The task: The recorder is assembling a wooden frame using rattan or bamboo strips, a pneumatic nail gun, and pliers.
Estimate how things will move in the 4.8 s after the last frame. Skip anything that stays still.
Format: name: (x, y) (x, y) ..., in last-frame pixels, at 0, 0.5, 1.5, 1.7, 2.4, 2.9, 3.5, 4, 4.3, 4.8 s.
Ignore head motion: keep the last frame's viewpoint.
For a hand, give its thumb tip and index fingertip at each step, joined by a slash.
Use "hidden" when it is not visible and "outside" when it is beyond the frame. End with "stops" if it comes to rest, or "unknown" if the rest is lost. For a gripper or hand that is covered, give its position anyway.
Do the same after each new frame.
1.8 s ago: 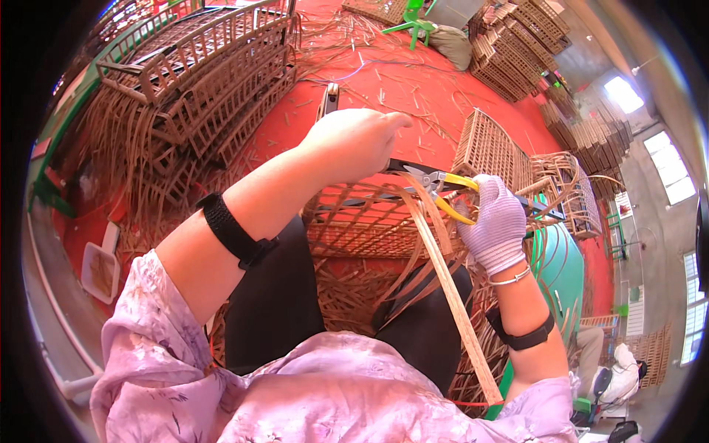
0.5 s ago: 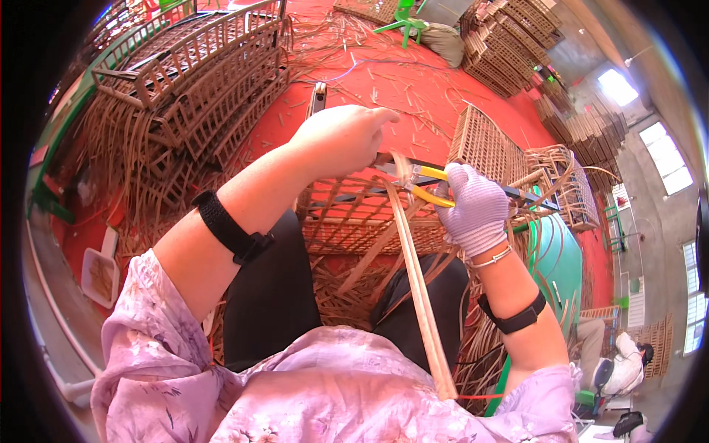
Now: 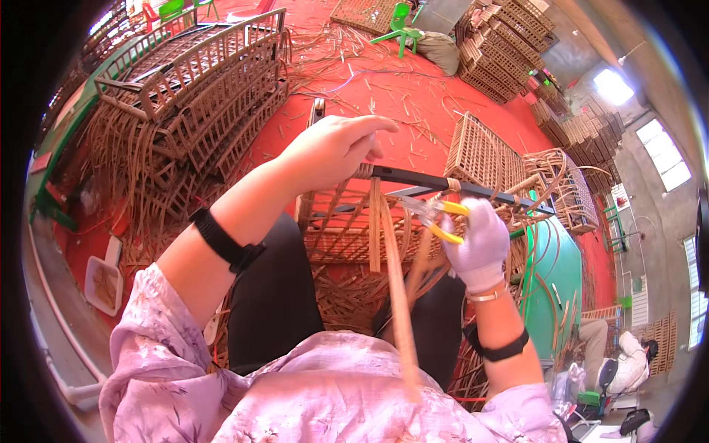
yellow-handled cutting pliers: (436, 215) (449, 211) (555, 297) (538, 307) (540, 312) stops
black frame with woven rattan: (393, 210) (404, 217) (412, 218) (418, 215) (409, 235) (403, 259) (423, 254) (420, 249) (427, 251) (456, 258)
long rattan strip: (399, 293) (348, 212) (380, 366) (380, 366) (380, 366) (380, 366) (380, 366) (326, 355) (355, 273) (394, 224)
left hand: (363, 150)/(388, 137) (369, 182)/(371, 179) (237, 193)/(245, 202) (328, 174)/(336, 145) (349, 229)/(358, 206) (341, 273)/(348, 251) (352, 269)/(359, 252) (330, 225)/(332, 216) (358, 240)/(371, 220) (353, 218)/(373, 190)
right hand: (448, 218)/(463, 207) (450, 217)/(476, 203) (541, 300)/(560, 301) (530, 311)/(547, 314) (536, 223)/(538, 217) (514, 286)/(515, 288) (524, 285)/(537, 269) (346, 307)/(338, 285) (367, 298)/(362, 274) (413, 242)/(386, 276)

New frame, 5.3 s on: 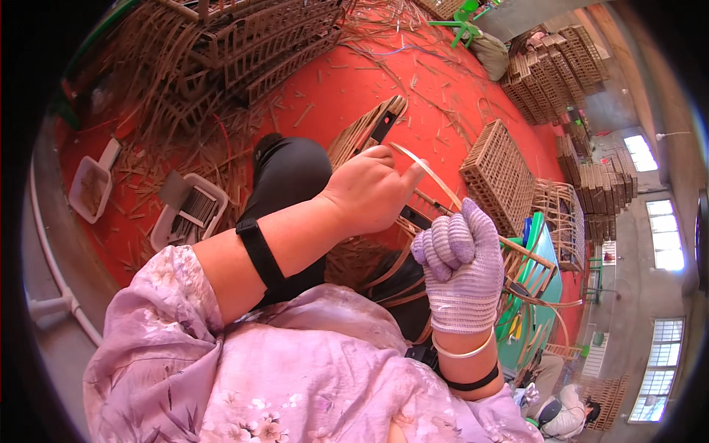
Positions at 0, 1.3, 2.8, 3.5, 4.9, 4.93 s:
black frame with woven rattan: (419, 219) (409, 227) (438, 230) (435, 228) stops
long rattan strip: (434, 177) (418, 199) (410, 208) (411, 210) (396, 220) (398, 220)
left hand: (395, 186)/(416, 162) (395, 204)/(413, 191) (379, 215)/(398, 196) (362, 206)/(395, 191) (373, 232)/(374, 218) (374, 233)/(375, 217)
right hand: (473, 200)/(472, 256) (422, 134)/(433, 150) (399, 224)/(409, 205) (393, 220)/(405, 202) stops

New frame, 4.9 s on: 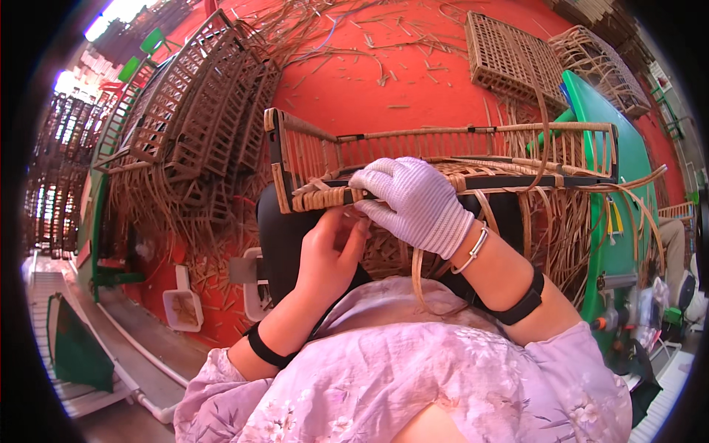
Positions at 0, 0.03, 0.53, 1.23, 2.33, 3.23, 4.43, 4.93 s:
grey pneumatic nail gun: (618, 292) (618, 292) (618, 292) (618, 292) (618, 292) (618, 292) (620, 290) (646, 278)
black frame with woven rattan: (449, 166) (449, 166) (450, 169) (453, 171) (467, 169) (494, 165) (448, 168) (455, 165)
long rattan strip: (352, 210) (353, 210) (343, 217) (354, 191) (308, 230) hidden (308, 218) (318, 215)
left hand: (363, 225)/(359, 210) (363, 225)/(358, 209) (343, 224)/(337, 267) (321, 145)/(331, 162) (334, 122)/(351, 142) (309, 127)/(315, 140) (319, 118)/(348, 136) (304, 89)/(353, 135)
right hand: (364, 204)/(361, 182) (363, 204)/(361, 182) (365, 206)/(361, 183) (366, 203)/(373, 187) (372, 206)/(392, 182) (381, 210)/(386, 168) (635, 295)/(622, 291) (645, 278)/(642, 276)

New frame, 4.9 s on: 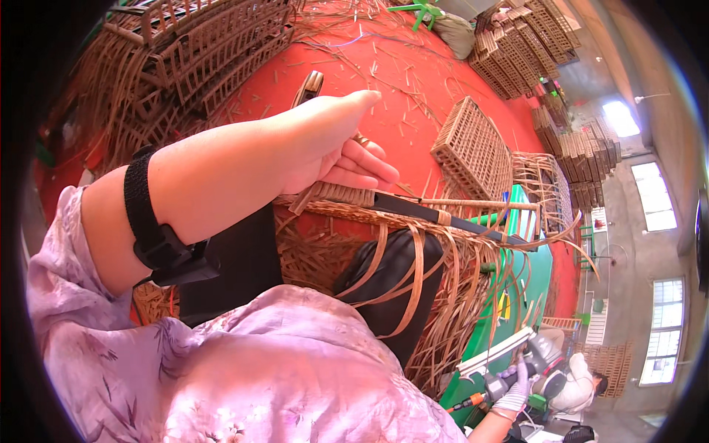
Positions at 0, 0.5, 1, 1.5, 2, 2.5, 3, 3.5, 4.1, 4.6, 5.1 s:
yellow-handled cutting pliers: (504, 305) (504, 305) (504, 305) (504, 305) (504, 305) (504, 305) (504, 305) (504, 305) (504, 305) (501, 306) (536, 293)
grey pneumatic nail gun: (523, 359) (522, 267) (486, 237) (476, 232) (472, 227) (531, 269) (502, 369) (480, 370) (495, 370) hidden hidden
black frame with woven rattan: (410, 216) (405, 211) (397, 208) (393, 209) (390, 208) (415, 217) (385, 216) (381, 209) stops
long rattan strip: (305, 198) (317, 195) (328, 195) (326, 195) (326, 195) (319, 197) (307, 192) (341, 152) (349, 164) (356, 169) (358, 182)
left hand: (377, 93)/(377, 153) (384, 82)/(378, 152) (386, 84)/(389, 155) (383, 93)/(379, 144) (382, 88)/(381, 148) (379, 88)/(380, 160) (375, 87)/(379, 130) (331, 120)/(342, 138) (320, 176)/(339, 168) (323, 183)/(345, 180) (335, 192)/(355, 199)
right hand: (523, 358)/(519, 356) (499, 320)/(511, 283) (463, 301)/(477, 252) (457, 291)/(469, 242) (455, 288)/(466, 236) (505, 309)/(512, 284) (509, 367)/(501, 363) (495, 374)/(481, 371) (493, 312)/(508, 317) (488, 310)/(497, 318) (525, 284)/(542, 275)

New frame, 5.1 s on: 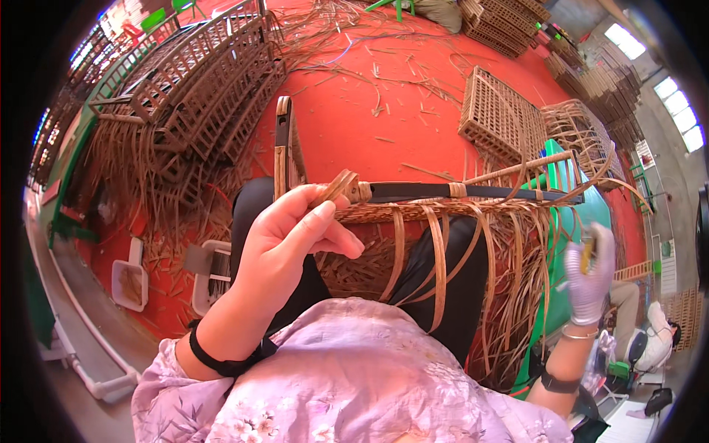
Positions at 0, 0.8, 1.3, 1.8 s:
yellow-handled cutting pliers: (587, 250) (417, 195) (412, 198) (398, 193)
long rattan strip: (338, 186) (331, 199) stops
left hand: (317, 202)/(342, 203) (304, 198)/(329, 233) (303, 196)/(329, 227) (304, 193)/(328, 226)
right hand: (575, 243)/(590, 228) (436, 217)/(448, 175) (431, 215)/(443, 176) (418, 213)/(425, 171)

